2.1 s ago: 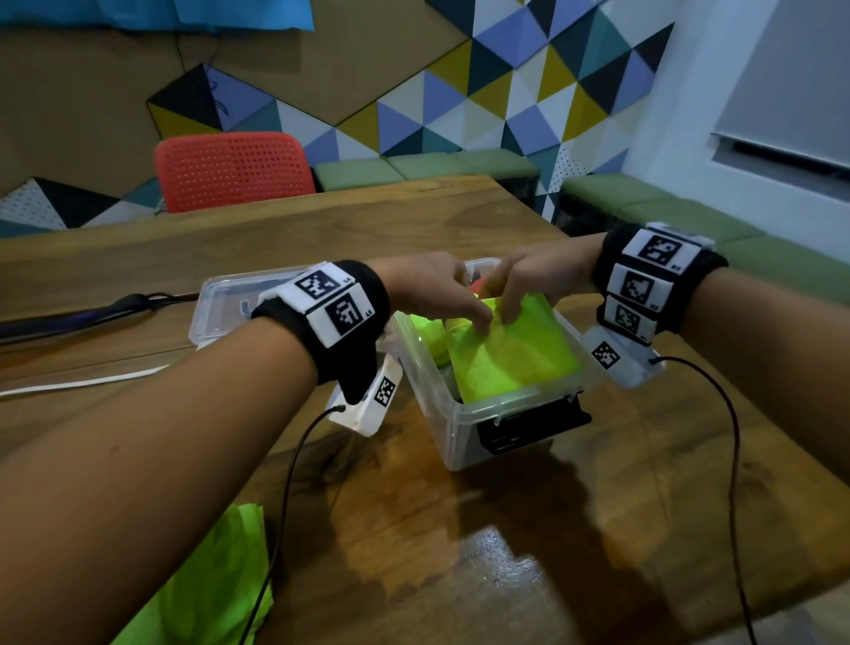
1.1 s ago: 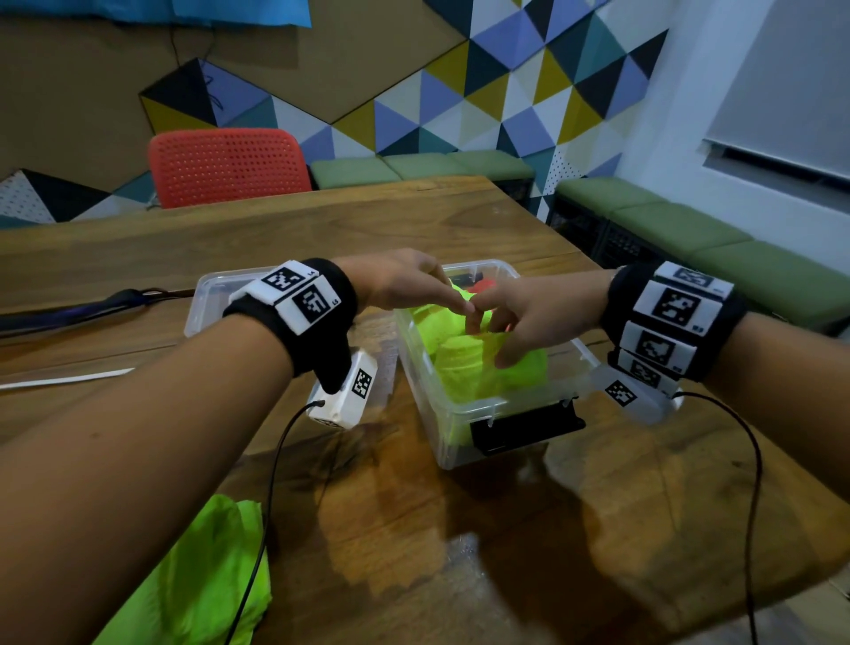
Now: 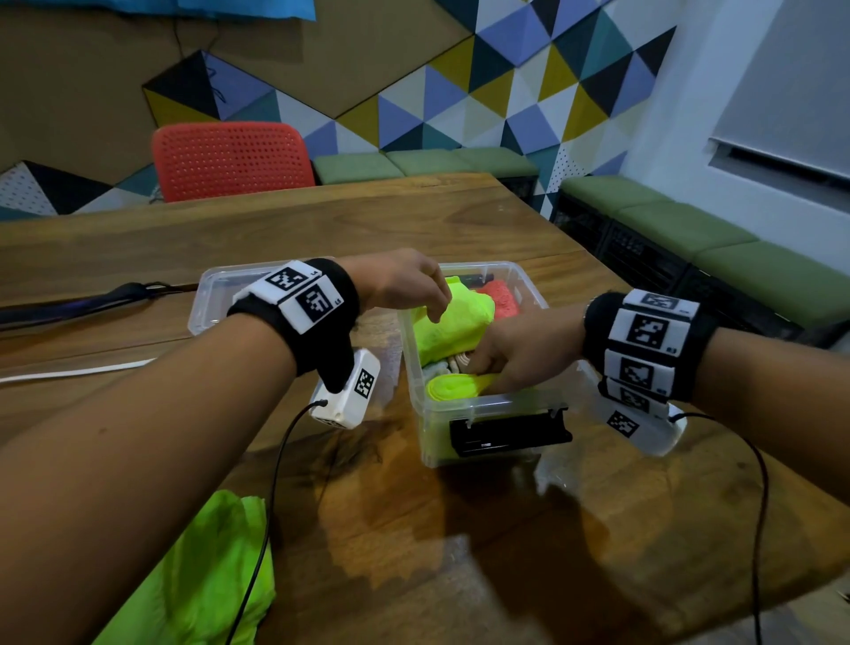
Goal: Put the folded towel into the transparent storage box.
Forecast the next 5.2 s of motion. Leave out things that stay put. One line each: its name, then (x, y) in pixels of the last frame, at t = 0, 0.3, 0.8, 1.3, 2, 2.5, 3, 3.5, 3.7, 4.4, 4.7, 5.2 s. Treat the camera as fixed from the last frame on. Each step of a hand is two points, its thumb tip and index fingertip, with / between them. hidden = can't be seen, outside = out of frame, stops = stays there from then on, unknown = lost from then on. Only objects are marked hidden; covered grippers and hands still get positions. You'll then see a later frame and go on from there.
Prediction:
neon yellow folded towel: (467, 398) (468, 398) (474, 400) (478, 400) (454, 399) (455, 404) stops
neon yellow folded towel: (183, 575) (183, 575) (183, 575) (183, 575) (183, 575) (183, 575) (126, 556) (156, 523) (188, 507) (197, 526) (197, 526) (288, 343)
left hand: (435, 313)/(446, 306) (437, 313)/(447, 304) (416, 329)/(447, 307) (416, 329)/(447, 307) (390, 285)/(409, 267) (111, 423)/(159, 410) outside (84, 502)/(75, 493) (125, 459)/(128, 476) (182, 595)/(141, 553) (166, 596)/(148, 525) (268, 407)/(283, 302)
right hand: (478, 392)/(493, 401) (482, 404)/(465, 405) (455, 402)/(454, 393) (452, 403)/(458, 396) (438, 372)/(478, 383) (158, 479)/(190, 474) (138, 634)/(120, 600) (135, 614)/(134, 561) (141, 553)/(117, 499) (188, 606)/(182, 538) (195, 604)/(191, 536) (304, 401)/(313, 328)

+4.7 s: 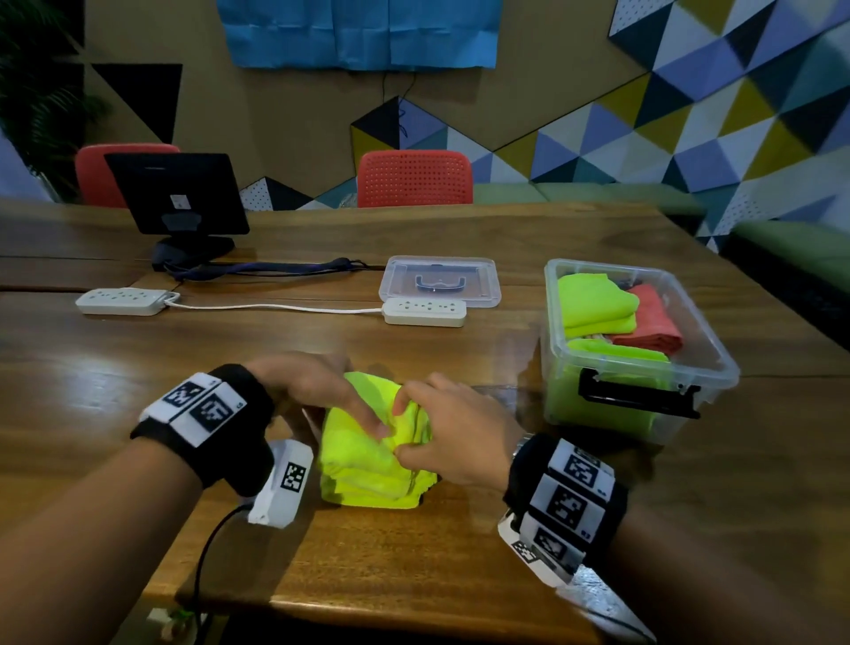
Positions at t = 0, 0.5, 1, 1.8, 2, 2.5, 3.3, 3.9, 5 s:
neon yellow folded towel: (371, 432) (474, 301) (628, 281) (611, 308) (611, 310) (611, 329) (605, 345) (603, 355) (596, 341)
left hand: (380, 440)/(364, 402) (483, 317)/(490, 259) (619, 259)/(592, 233) (618, 312)/(612, 267) (622, 312)/(616, 268) (616, 314)/(616, 283) (595, 362)/(584, 322) (586, 371)/(568, 331) (601, 318)/(587, 298)
right hand: (395, 453)/(394, 412) (506, 319)/(509, 280) (656, 278)/(663, 247) (640, 306)/(635, 242) (646, 307)/(629, 247) (643, 318)/(620, 269) (616, 364)/(603, 326) (607, 370)/(599, 337) (616, 363)/(597, 328)

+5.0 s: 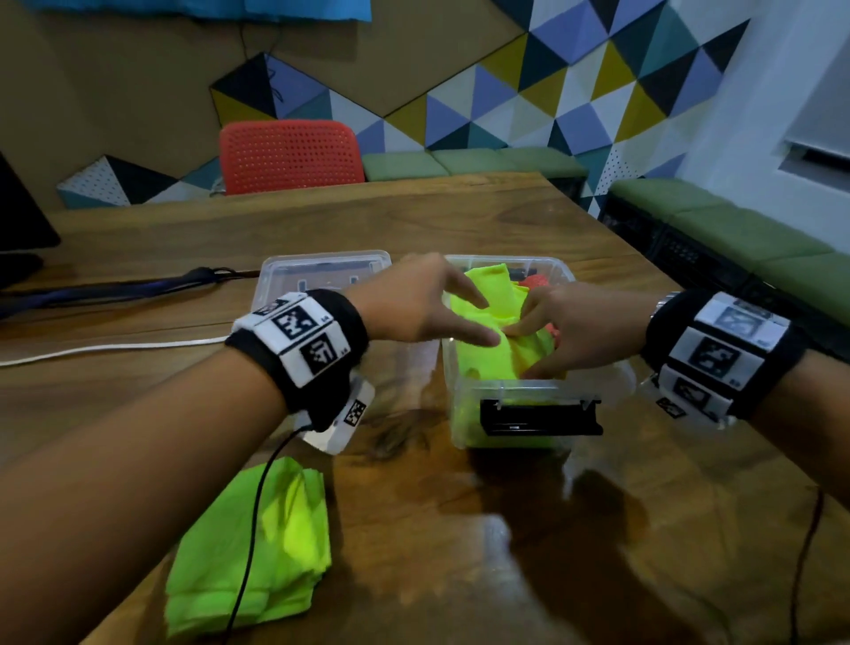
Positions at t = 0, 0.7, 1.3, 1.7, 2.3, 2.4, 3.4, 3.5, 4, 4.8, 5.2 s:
neon yellow folded towel: (250, 545) (253, 558) (431, 245) (513, 242) (511, 271) (515, 268) (511, 278) (517, 275) (529, 296) (514, 267) (515, 265)
left hand: (500, 337)/(485, 307) (239, 546)/(249, 499) (431, 228)/(442, 204) (512, 220)/(520, 234) (513, 257)/(490, 245) (518, 254)/(496, 233) (509, 367)/(494, 275) (513, 361)/(501, 279) (494, 371)/(483, 295) (509, 373)/(490, 292) (506, 360)/(509, 266)
right hand: (521, 378)/(499, 334) (519, 333)/(489, 314) (534, 328)/(528, 311) (562, 275)/(553, 269) (559, 239)/(572, 251) (534, 240)/(545, 229) (515, 378)/(508, 270) (517, 378)/(507, 277) (498, 287)/(512, 289) (517, 375)/(484, 281) (514, 379)/(494, 274)

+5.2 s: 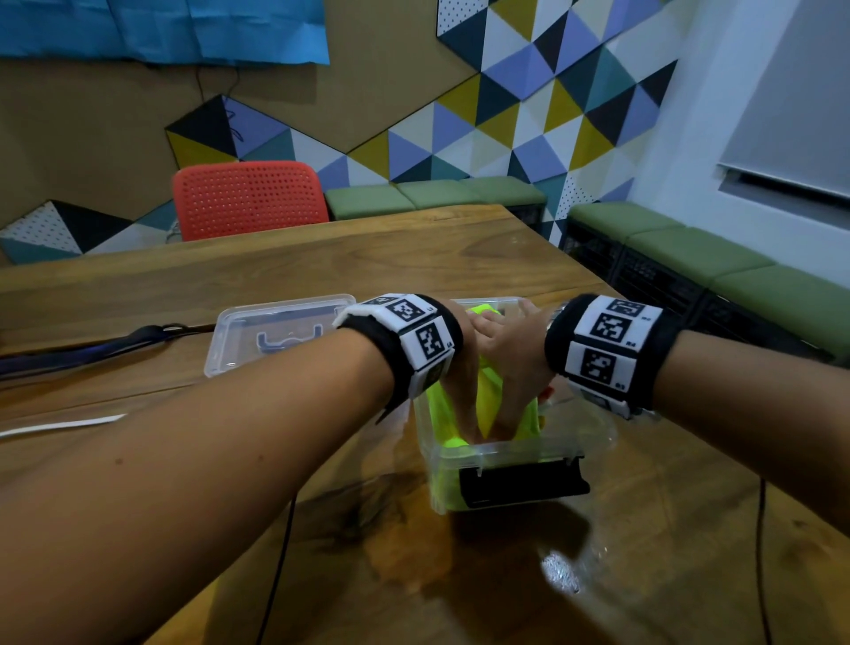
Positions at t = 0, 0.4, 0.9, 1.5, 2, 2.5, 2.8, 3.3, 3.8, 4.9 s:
neon yellow folded towel: (485, 406) (487, 412) (481, 409) (477, 405) (482, 405) (486, 404) (498, 408) (533, 361) stops
neon yellow folded towel: (482, 319) (490, 324) (479, 330) (459, 338) (463, 336) (460, 334) (431, 331) stops
transparent storage box: (505, 415) (505, 415) (505, 415) (505, 415) (505, 415) (505, 415) (505, 415) (505, 415) (505, 415) (475, 397)
transparent box lid with dark handle: (279, 334) (279, 334) (279, 334) (284, 331) (295, 296) (366, 183) (421, 246) (508, 338) (513, 370) (486, 350)
left hand: (480, 418)/(476, 312) (476, 407)/(467, 335) (487, 433)/(472, 351) (335, 367)/(332, 353) (329, 292)/(335, 277) (263, 88)/(273, 87) (327, 193)/(321, 155) (409, 285)/(430, 283) (428, 331)/(425, 312) (422, 322)/(378, 320)
right hand: (490, 437)/(462, 320) (494, 441)/(468, 334) (498, 435)/(467, 324) (496, 431)/(448, 322) (494, 432)/(449, 320) (492, 435)/(457, 327) (500, 431)/(487, 370) (571, 336)/(558, 310) (572, 360)/(557, 333) (525, 319)/(533, 296)

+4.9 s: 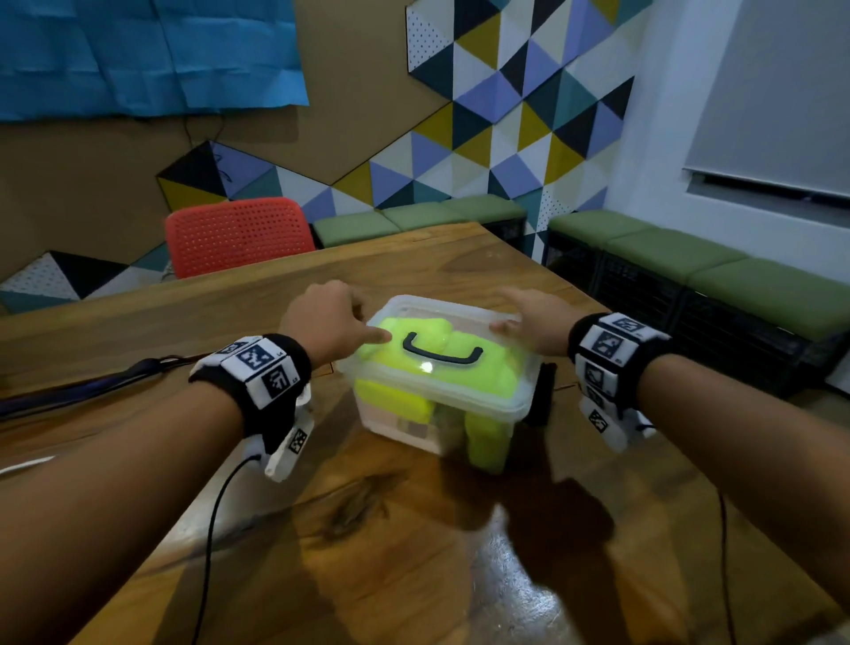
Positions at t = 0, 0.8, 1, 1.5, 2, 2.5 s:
transparent storage box: (442, 396) (434, 386) (435, 382) (434, 374) (377, 406) (307, 466)
transparent box lid with dark handle: (442, 351) (434, 340) (433, 337) (428, 331) (368, 361) (291, 415)
left hand: (391, 332)/(351, 333) (374, 355)/(363, 363) (374, 349)/(361, 356) (358, 335)/(359, 347) (287, 377)/(290, 408) (197, 448)/(188, 447)
right hand: (486, 323)/(494, 302) (475, 326)/(520, 354) (476, 319)/(519, 340) (488, 310)/(509, 322) (439, 332)/(456, 340) (375, 367)/(398, 372)

